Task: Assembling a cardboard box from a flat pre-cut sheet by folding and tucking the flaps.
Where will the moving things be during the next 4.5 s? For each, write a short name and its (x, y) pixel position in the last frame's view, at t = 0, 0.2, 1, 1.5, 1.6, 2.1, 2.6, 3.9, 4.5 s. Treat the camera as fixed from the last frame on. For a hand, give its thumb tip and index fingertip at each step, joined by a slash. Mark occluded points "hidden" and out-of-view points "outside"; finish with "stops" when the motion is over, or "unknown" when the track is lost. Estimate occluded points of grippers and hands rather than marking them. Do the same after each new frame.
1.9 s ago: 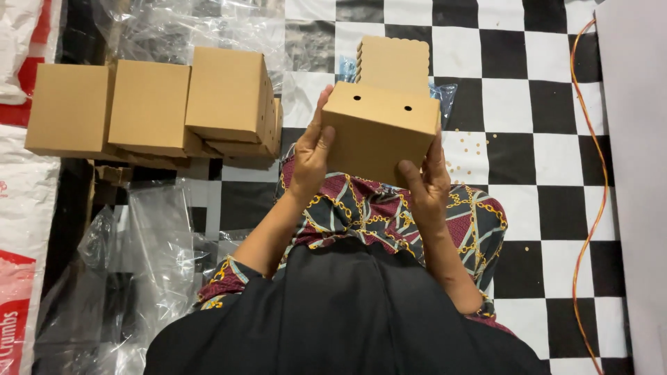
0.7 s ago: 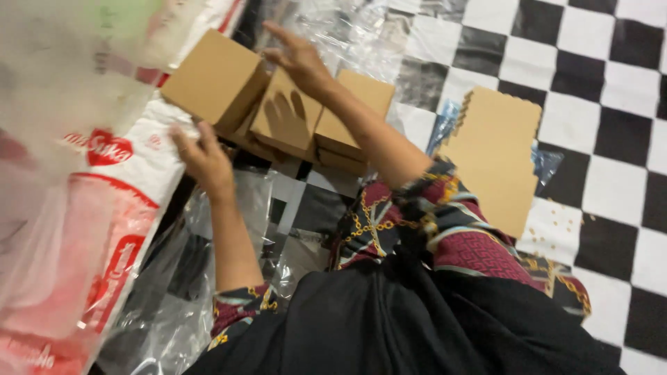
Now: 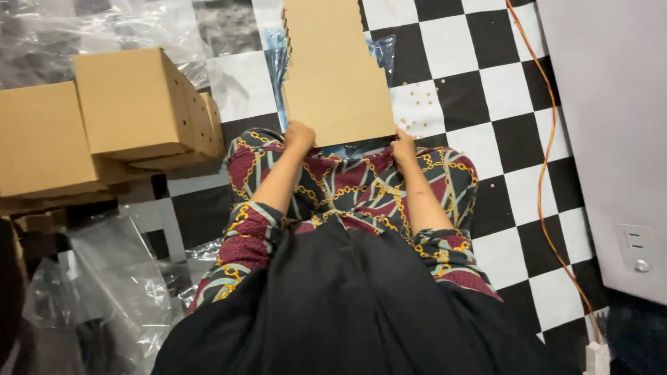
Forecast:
pre-cut cardboard box sheet with scalloped edge: (333, 75) (335, 71) (339, 57) (332, 61) (332, 61) (331, 62) (335, 64) (326, 46) (335, 72)
left hand: (306, 129)/(291, 120) (303, 127)/(295, 124) (298, 111)/(286, 89) (304, 125)/(300, 123) (306, 122)/(298, 115) (343, 145)/(319, 107) (324, 127)/(328, 116) (331, 62)/(318, 69) (337, 120)/(350, 112)
right hand: (396, 141)/(394, 129) (395, 136)/(392, 121) (413, 99)/(389, 109) (373, 125)/(373, 126) (370, 122)/(372, 125) (350, 130)/(354, 110) (366, 125)/(359, 110) (364, 79)/(365, 78) (398, 115)/(389, 116)

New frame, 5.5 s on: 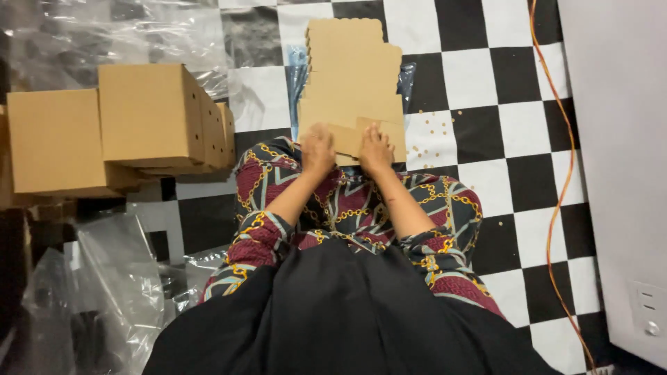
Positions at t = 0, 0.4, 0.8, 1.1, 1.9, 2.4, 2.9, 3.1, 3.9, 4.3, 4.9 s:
pre-cut cardboard box sheet with scalloped edge: (352, 102) (355, 105) (355, 102) (353, 102) (359, 109) (356, 111) (355, 121) stops
left hand: (330, 147)/(328, 126) (318, 143)/(306, 114) (353, 166)/(338, 133) (354, 155)/(331, 115) (343, 165)/(338, 119) (350, 155)/(340, 137) (348, 137)/(330, 147) (339, 132)/(330, 138) (338, 132)/(354, 111) (363, 144)/(363, 118) (358, 139)/(359, 118)
right hand: (366, 148)/(366, 129) (358, 149)/(370, 131) (358, 150)/(370, 133) (358, 150)/(369, 132) (364, 145)/(367, 131) (374, 163)/(367, 139) (359, 159)/(356, 154) (370, 153)/(364, 146) (369, 141)/(391, 129) (384, 150)/(395, 145) (371, 154)/(379, 136)

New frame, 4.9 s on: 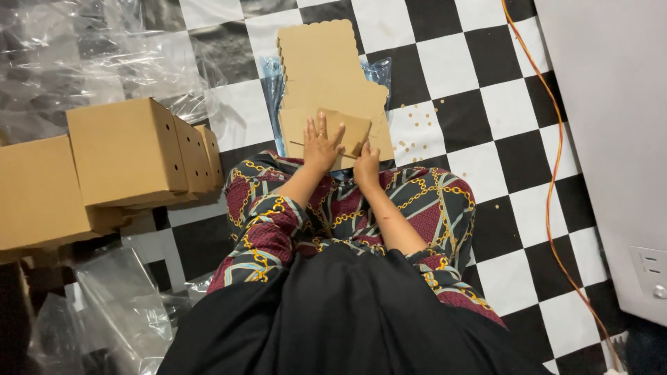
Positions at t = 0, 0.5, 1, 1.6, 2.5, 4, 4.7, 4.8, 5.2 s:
pre-cut cardboard box sheet with scalloped edge: (342, 123) (341, 122) (342, 125) (341, 121) (341, 140) stops
left hand: (345, 146)/(343, 125) (323, 145)/(306, 126) (323, 133)/(317, 135) (348, 154)/(335, 119) (369, 168)/(363, 164) (327, 127)/(309, 106) (312, 118)/(300, 105) (312, 118)/(301, 104) (323, 116)/(322, 115)
right hand: (361, 158)/(366, 139) (358, 152)/(364, 136) (353, 156)/(360, 139) (354, 155)/(360, 138) (370, 127)/(381, 114) (367, 128)/(374, 112) (358, 119)/(369, 114) (357, 119)/(367, 111) (359, 122)/(365, 107)

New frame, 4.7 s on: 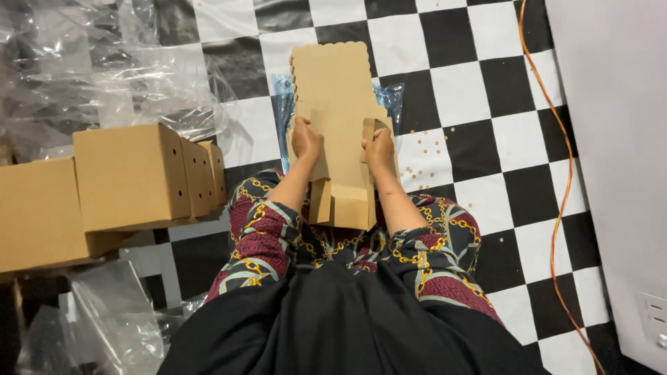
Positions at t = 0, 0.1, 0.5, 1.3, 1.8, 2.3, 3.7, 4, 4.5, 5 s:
pre-cut cardboard box sheet with scalloped edge: (342, 158) (342, 160) (343, 160) (344, 156) (339, 166) (341, 170) (347, 161) (346, 164) (346, 176) (345, 178)
left hand: (318, 137)/(307, 124) (318, 136)/(308, 123) (329, 136)/(328, 135) (330, 135)/(335, 112) (316, 124)/(333, 105) (321, 124)/(329, 119) (330, 148)/(330, 136) (324, 142)/(324, 133) (327, 149)/(322, 153) (325, 155)/(324, 153)
right hand: (364, 140)/(376, 136) (363, 141)/(374, 133) (365, 143)/(372, 128) (367, 135)/(369, 121) (370, 126)/(369, 110) (363, 126)/(363, 129) (374, 111)/(378, 105) (362, 150)/(371, 140) (364, 157)/(365, 157) (372, 164)/(359, 154)

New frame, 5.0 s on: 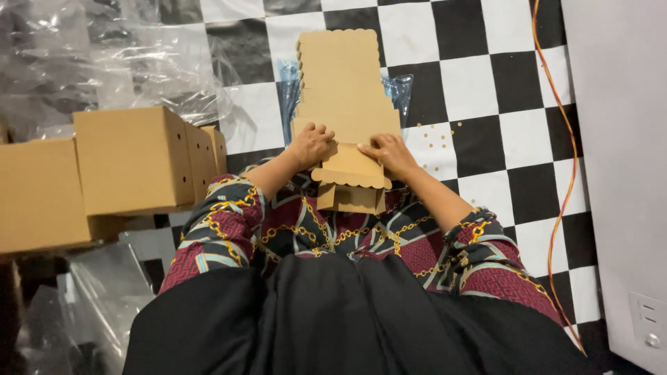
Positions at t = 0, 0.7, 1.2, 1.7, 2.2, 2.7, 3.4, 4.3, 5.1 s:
pre-cut cardboard box sheet with scalloped edge: (350, 172) (340, 129) (342, 124) (343, 135) (336, 156) (332, 156) (335, 162) (339, 164) (339, 158)
left hand: (331, 148)/(329, 147) (302, 140)/(299, 150) (343, 163)/(343, 155) (347, 169)/(343, 170) (374, 170)/(371, 168) (370, 171)/(370, 169) (374, 164)/(376, 153) (381, 180)/(379, 175) (375, 166)/(371, 157)
right hand: (377, 159)/(365, 148) (385, 165)/(372, 152) (350, 159)/(345, 156) (380, 179)/(388, 158) (380, 180)/(396, 165) (375, 178)/(391, 172) (388, 165)/(386, 169) (383, 173)/(386, 174) (377, 203)/(379, 166)

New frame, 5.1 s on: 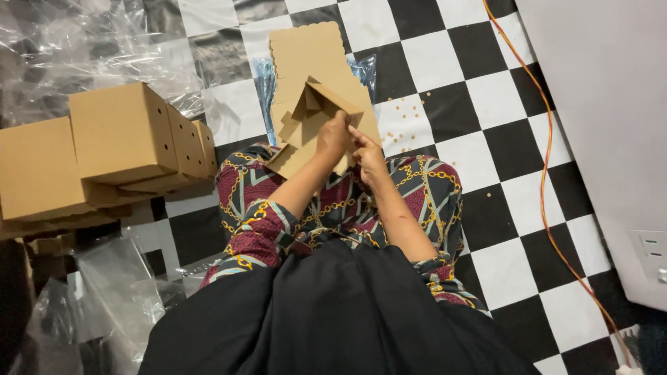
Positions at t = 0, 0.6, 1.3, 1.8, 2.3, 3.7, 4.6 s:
pre-cut cardboard box sheet with scalloped edge: (315, 125) (308, 116) (309, 112) (308, 110) (309, 112) (316, 116) (316, 117)
left hand: (351, 132)/(346, 124) (350, 127)/(347, 126) (345, 136)/(345, 131) (347, 151)/(345, 144) (357, 147)/(353, 140) (333, 141)/(327, 139) (337, 138)/(338, 132)
right hand: (354, 159)/(350, 124) (349, 121)/(358, 121) (357, 129)/(353, 134) (342, 146)/(342, 144) (364, 146)/(354, 124) (342, 148)/(339, 144) (341, 138)/(352, 130)

